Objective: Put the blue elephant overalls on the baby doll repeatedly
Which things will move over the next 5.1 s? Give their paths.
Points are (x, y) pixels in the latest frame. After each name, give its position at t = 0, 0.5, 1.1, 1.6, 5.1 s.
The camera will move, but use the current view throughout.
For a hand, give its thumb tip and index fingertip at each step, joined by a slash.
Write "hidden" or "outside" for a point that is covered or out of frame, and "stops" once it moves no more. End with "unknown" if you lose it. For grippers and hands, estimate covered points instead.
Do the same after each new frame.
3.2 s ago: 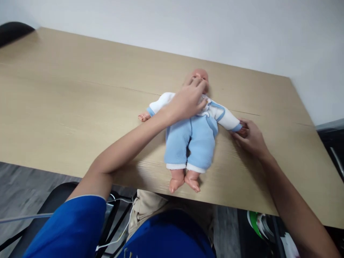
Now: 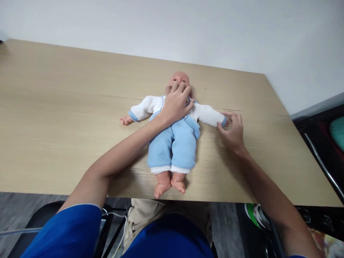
left hand: (195, 101)/(195, 95) (200, 108)/(197, 107) (199, 110)/(198, 106) (203, 115)/(206, 105) unknown
right hand: (217, 123)/(219, 116) (197, 120)/(202, 123) (210, 125)/(216, 114) (211, 124)/(228, 106) (194, 141)/(194, 141)

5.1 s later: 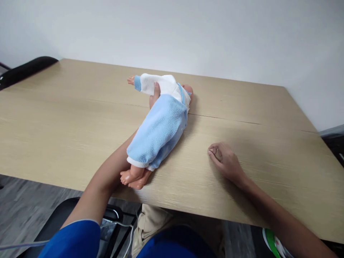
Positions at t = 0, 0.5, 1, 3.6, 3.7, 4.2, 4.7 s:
baby doll in white top: hidden (182, 122) (190, 130) outside outside outside outside
blue elephant overalls: hidden (178, 139) (189, 146) (209, 250) (207, 252) (212, 252) outside
right hand: (210, 151)/(210, 152) (213, 150)/(212, 150) (226, 137)/(224, 133) outside outside outside outside

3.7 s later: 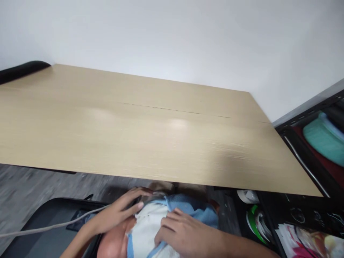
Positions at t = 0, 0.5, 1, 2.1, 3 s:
baby doll in white top: (159, 229) (168, 230) (170, 232) (173, 235) hidden
blue elephant overalls: (189, 212) (193, 214) (193, 226) (196, 224) (195, 214)
left hand: (146, 214)/(157, 197) outside/(168, 234) outside/(166, 250) (158, 221)/(149, 222) unknown
right hand: (166, 252)/(150, 247) (187, 253)/outside (196, 234)/(186, 217) (186, 189)/(190, 191) (206, 210)/(205, 212)

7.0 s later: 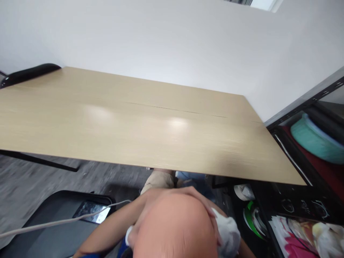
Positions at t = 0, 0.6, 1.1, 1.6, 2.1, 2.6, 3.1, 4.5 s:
baby doll in white top: hidden hidden (179, 145) (177, 133) (177, 123) stops

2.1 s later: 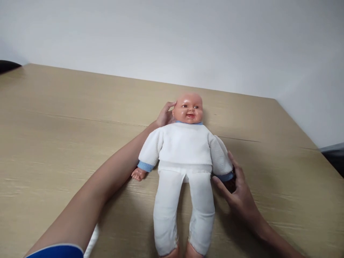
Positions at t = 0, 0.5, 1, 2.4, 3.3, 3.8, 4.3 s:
baby doll in white top: (185, 166) (185, 164) (185, 164) (186, 162) (191, 170) stops
left hand: (177, 101)/(190, 106) (184, 103)/(191, 109) (184, 105)/(184, 107) (185, 105)/(187, 101) outside/(336, 208) unknown
right hand: (214, 176)/(228, 154) (212, 181)/(223, 156) (212, 181)/(223, 156) (214, 179)/(225, 155) (218, 184)/(220, 181) outside outside/(222, 257)

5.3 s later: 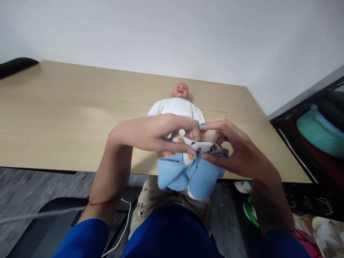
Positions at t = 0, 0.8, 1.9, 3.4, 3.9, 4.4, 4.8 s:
blue elephant overalls: (191, 166) (184, 107) (184, 109) (183, 120) (181, 142) (177, 148) (177, 146)
left hand: (197, 154)/(193, 148) (183, 79)/(183, 72) (189, 88)/(190, 85) (175, 107)/(170, 112) (170, 139)/(173, 140) (175, 152)/(168, 150) (168, 138)/(165, 140)
right hand: (201, 155)/(199, 134) (191, 98)/(201, 90) (193, 119)/(190, 107) (184, 132)/(175, 123) (181, 136)/(174, 134) (178, 145)/(178, 142) (176, 142)/(179, 137)

